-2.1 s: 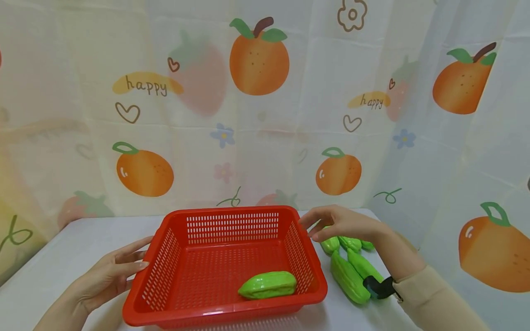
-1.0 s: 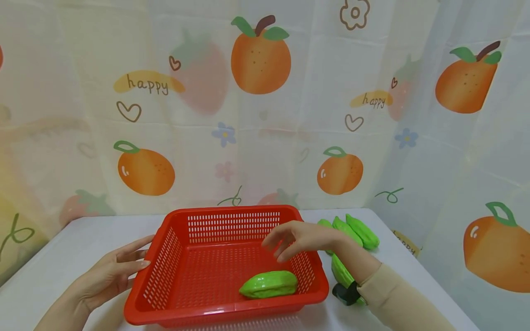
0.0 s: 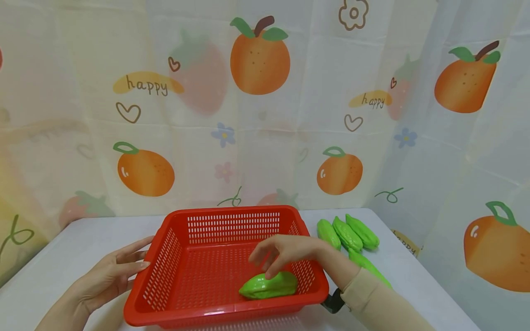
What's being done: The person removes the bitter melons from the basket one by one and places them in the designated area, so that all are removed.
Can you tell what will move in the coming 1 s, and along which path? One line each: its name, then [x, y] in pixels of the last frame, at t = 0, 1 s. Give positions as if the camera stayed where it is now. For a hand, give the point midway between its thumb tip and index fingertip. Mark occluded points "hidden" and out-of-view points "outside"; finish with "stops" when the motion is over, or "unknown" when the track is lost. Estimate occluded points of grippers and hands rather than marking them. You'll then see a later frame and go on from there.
right hand: [254, 268] [256, 283]

